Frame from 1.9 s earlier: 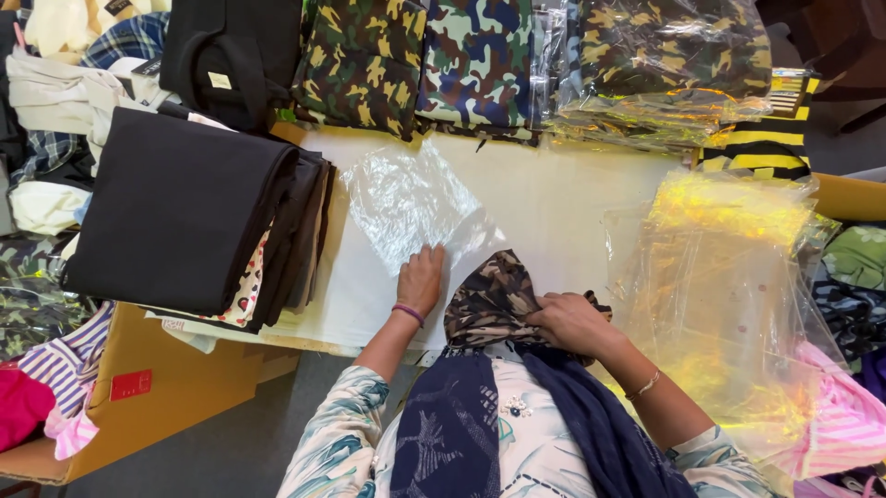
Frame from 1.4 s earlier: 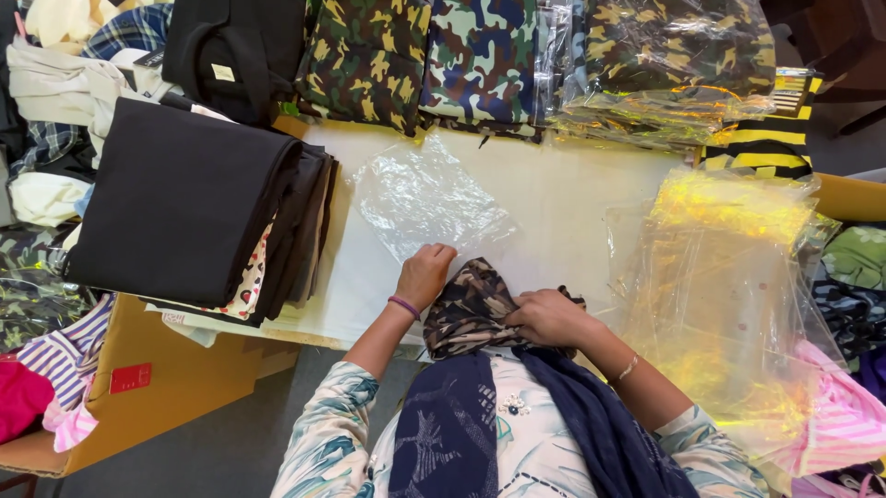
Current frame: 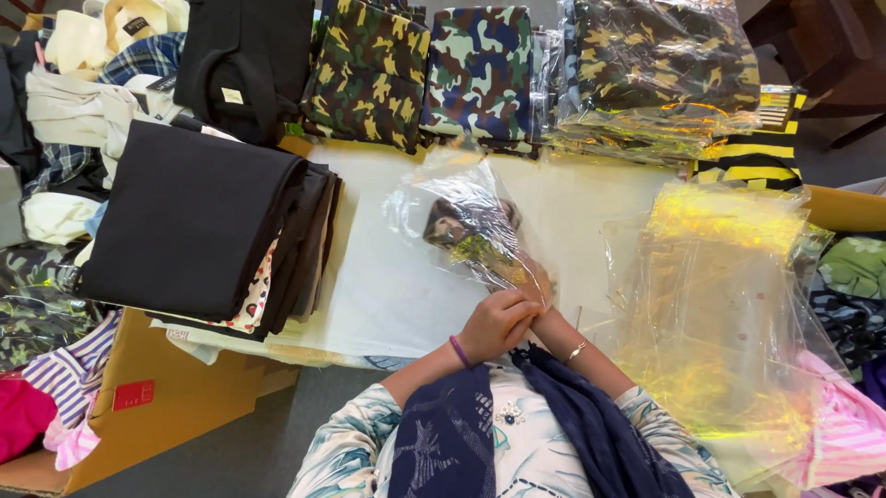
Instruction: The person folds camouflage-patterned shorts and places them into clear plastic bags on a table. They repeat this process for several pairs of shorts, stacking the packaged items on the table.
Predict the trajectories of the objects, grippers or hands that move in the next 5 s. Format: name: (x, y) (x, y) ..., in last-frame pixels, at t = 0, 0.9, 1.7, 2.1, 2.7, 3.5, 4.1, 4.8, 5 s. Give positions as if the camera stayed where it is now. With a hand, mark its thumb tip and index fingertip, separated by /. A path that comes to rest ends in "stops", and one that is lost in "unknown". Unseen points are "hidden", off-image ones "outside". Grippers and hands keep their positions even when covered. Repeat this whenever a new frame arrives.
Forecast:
brown camouflage shorts: (478, 242) (463, 281) (427, 287) (430, 269) (420, 228) (419, 232) (425, 236) (455, 234) (470, 251)
clear plastic bag: (464, 228) (446, 263) (420, 280) (423, 265) (422, 235) (425, 245) (423, 236) (454, 233) (470, 249)
left hand: (532, 317)/(539, 310) (506, 327)/(498, 289) (500, 298)/(482, 271) (453, 281)/(443, 248) (427, 253)/(393, 213) (423, 322)/(437, 300) (395, 288)/(392, 276) (362, 268)/(347, 255) (422, 272)/(408, 264)
right hand: (494, 277)/(489, 256) (457, 311)/(462, 276) (400, 318)/(383, 275) (428, 287)/(420, 249) (438, 279)/(435, 240) (506, 262)/(497, 255) (473, 301)/(468, 291) (510, 226)/(504, 227) (516, 248)/(514, 246)

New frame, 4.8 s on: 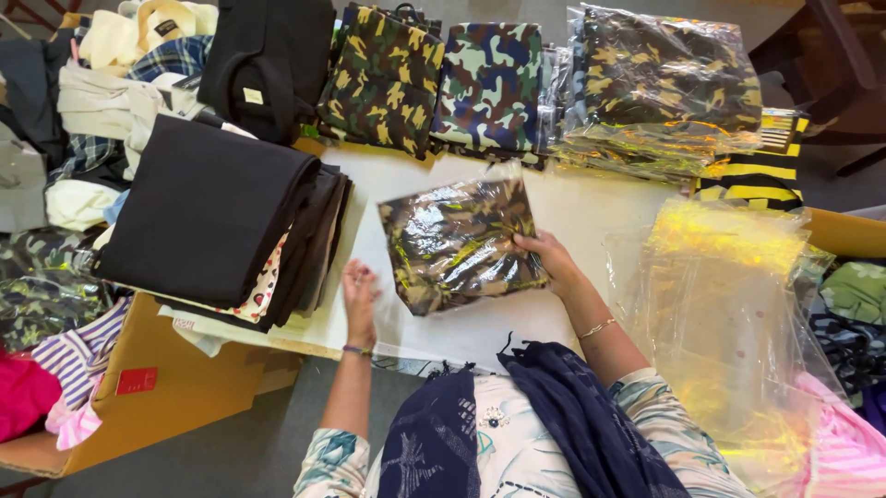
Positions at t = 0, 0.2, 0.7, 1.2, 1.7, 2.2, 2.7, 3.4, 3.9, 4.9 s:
brown camouflage shorts: (461, 242) (475, 260) (519, 257) (674, 56) (661, 71) (680, 69) stops
clear plastic bag: (461, 239) (475, 257) (522, 253) (680, 50) (663, 67) (680, 68) stops
clear plastic bag: hidden hidden hidden hidden hidden (715, 323) (696, 303) (517, 298) (522, 289) (468, 254)
left hand: (368, 271)/(354, 258) (426, 279)/(412, 270) (491, 273)/(487, 258) (614, 81)/(607, 65) (614, 94)/(587, 78) (467, 243)/(457, 227) (471, 285)/(472, 274) (427, 265)/(429, 280) (455, 267)/(476, 275) (491, 286)/(504, 275)
right hand: (516, 237)/(509, 238) (520, 259)/(518, 258) (558, 264)/(563, 236) (731, 80)/(730, 72) (707, 100)/(736, 84) (650, 290)/(708, 278) (617, 286)/(625, 261) (533, 319)/(540, 283) (532, 315)/(537, 282) (520, 291)/(522, 264)

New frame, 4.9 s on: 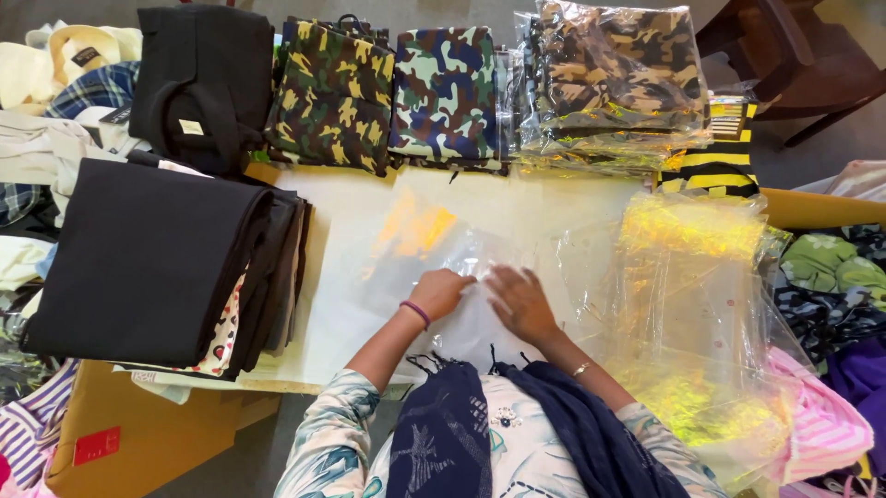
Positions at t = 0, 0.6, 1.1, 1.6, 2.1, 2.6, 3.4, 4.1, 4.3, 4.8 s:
green and yellow camouflage shorts: (332, 97) (332, 97) (332, 97) (335, 98) (394, 225) (467, 235) (484, 254) (501, 263) (500, 270) (584, 284)
clear plastic bag: (436, 263) (443, 228) (463, 252) (475, 263) (475, 263) (475, 263) (475, 263) (475, 263) (475, 263) (455, 265)
left hand: (462, 293)/(475, 281) (472, 269)/(484, 255) (363, 170)/(355, 174) (339, 130)/(338, 130) (409, 218)/(401, 199) (428, 261)/(399, 236) (472, 312)/(476, 285) (496, 307)/(489, 279) (485, 305)/(488, 285) (473, 307)/(456, 267)
right hand: (491, 298)/(491, 270) (464, 303)/(460, 278) (457, 315)/(457, 295) (514, 320)/(507, 311) (455, 306)/(488, 226) (516, 244)/(507, 240) (522, 303)/(520, 284) (478, 274)/(491, 267) (489, 278)/(502, 270) (576, 297)/(583, 283)

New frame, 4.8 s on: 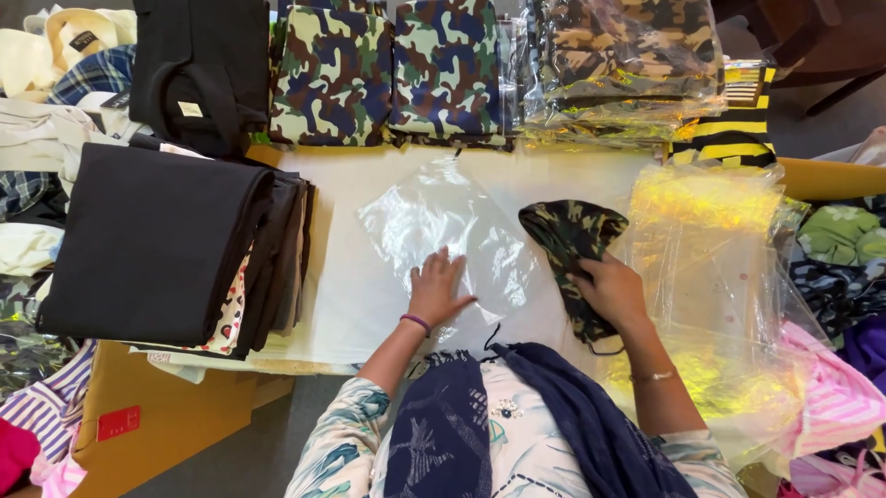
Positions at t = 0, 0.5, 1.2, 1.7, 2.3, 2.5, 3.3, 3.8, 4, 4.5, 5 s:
green and yellow camouflage shorts: (579, 263) (521, 338) (490, 267) (474, 254) (485, 229) (480, 227) (471, 225) (437, 226) (438, 221) (436, 228) (436, 228)
clear plastic bag: (450, 246) (458, 240) (482, 239) (487, 243) (487, 240) (484, 237) (477, 232) (447, 237) (449, 233) (452, 243) (446, 245)
left hand: (471, 290)/(453, 250) (473, 243)/(466, 247) (527, 260)/(522, 257) (516, 257)/(514, 252) (421, 230)/(402, 210) (414, 247)/(394, 233) (407, 242)/(404, 246) (376, 216)/(353, 206) (435, 260)/(410, 214) (462, 326)/(454, 282) (434, 316)/(440, 298)
right hand: (572, 277)/(579, 263) (558, 369)/(543, 354) (499, 300)/(499, 294) (490, 279)/(483, 257) (497, 292)/(476, 268) (482, 276)/(473, 244) (435, 262)/(418, 243) (494, 290)/(492, 254) (488, 285)/(491, 246) (533, 262)/(542, 262) (536, 268)/(526, 242)

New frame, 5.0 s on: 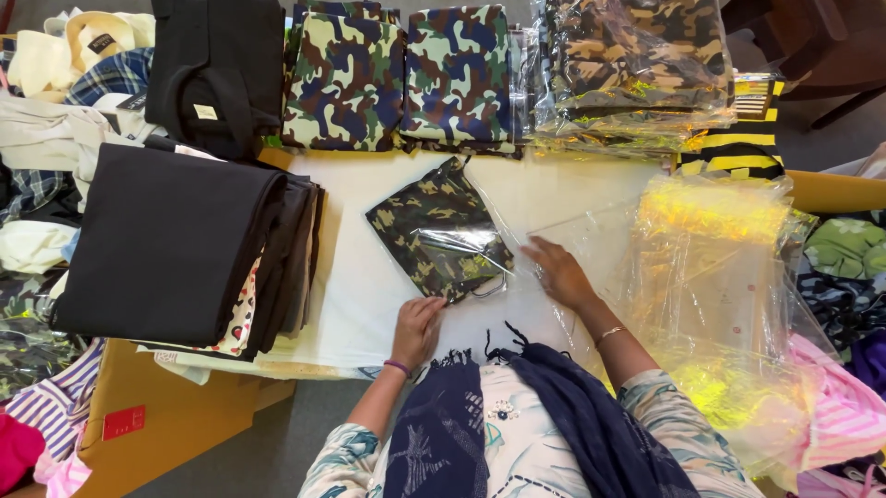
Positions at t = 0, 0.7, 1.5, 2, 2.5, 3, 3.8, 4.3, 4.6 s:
green and yellow camouflage shorts: (439, 232) (442, 245) (472, 208) (622, 40) (623, 44) (618, 31) (654, 43) stops
clear plastic bag: (450, 246) (442, 245) (476, 201) (626, 29) (625, 36) (621, 26) (657, 37) stops
clear plastic bag: (616, 277) (616, 277) (616, 277) (616, 277) (616, 277) (616, 277) (616, 277) (552, 247) (538, 245)
left hand: (437, 316)/(443, 299) (408, 296)/(414, 292) (403, 266)/(410, 247) (548, 67)/(532, 33) (576, 58)/(555, 13) (609, 54)/(592, 18) (482, 179)/(479, 168) (463, 268)/(464, 265) (455, 267)/(437, 257)
right hand: (539, 271)/(529, 245) (513, 278)/(526, 260) (525, 207)/(525, 206) (693, 47)/(686, 35) (679, 45)/(709, 26) (616, 38)/(644, 2) (614, 193)/(648, 149) (502, 293)/(495, 258) (512, 284)/(528, 247)

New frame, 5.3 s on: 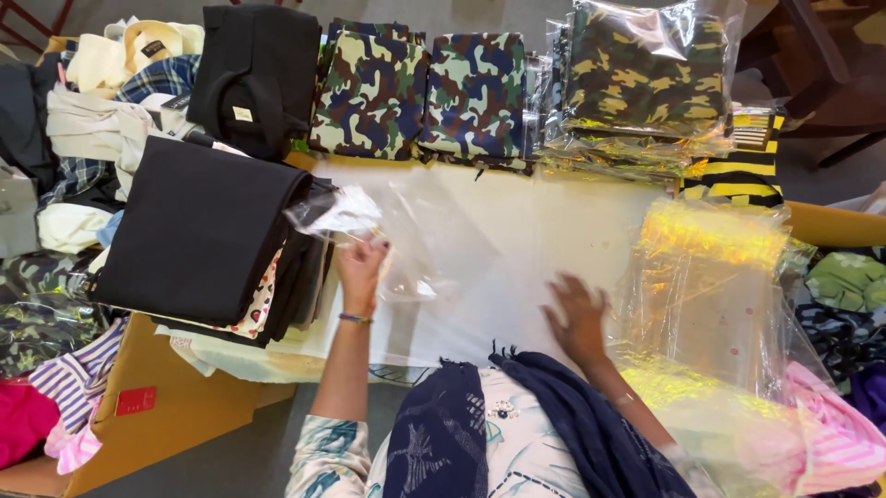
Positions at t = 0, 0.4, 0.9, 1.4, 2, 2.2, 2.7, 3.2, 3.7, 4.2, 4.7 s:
clear plastic bag: (381, 238) (428, 228) (485, 262) (459, 241) (514, 268) (528, 276) (528, 276) (528, 276) (528, 276) (528, 276) (462, 262)
blue camouflage shorts: (473, 95) (473, 95) (473, 95) (473, 95) (473, 95) (473, 95) (483, 102) (505, 244) (505, 251) (515, 266) (558, 271)
left hand: (382, 241)/(372, 247) (477, 280)/(468, 272) (513, 303)/(500, 299) (393, 265)/(395, 265) (452, 300)/(437, 304) (461, 215)/(458, 202) (475, 141)/(477, 140) (503, 229)/(511, 219) (462, 244)/(438, 219) (493, 291)/(480, 274) (459, 318)/(457, 287)
right hand: (544, 308)/(551, 283) (632, 366)/(674, 357) (636, 305)/(671, 280) (618, 286)/(643, 262) (529, 286)/(519, 264) (527, 297)/(523, 276) (564, 329)/(561, 318) (526, 292)/(576, 236) (534, 279)/(543, 266) (513, 279)/(513, 275) (546, 277)/(560, 279)

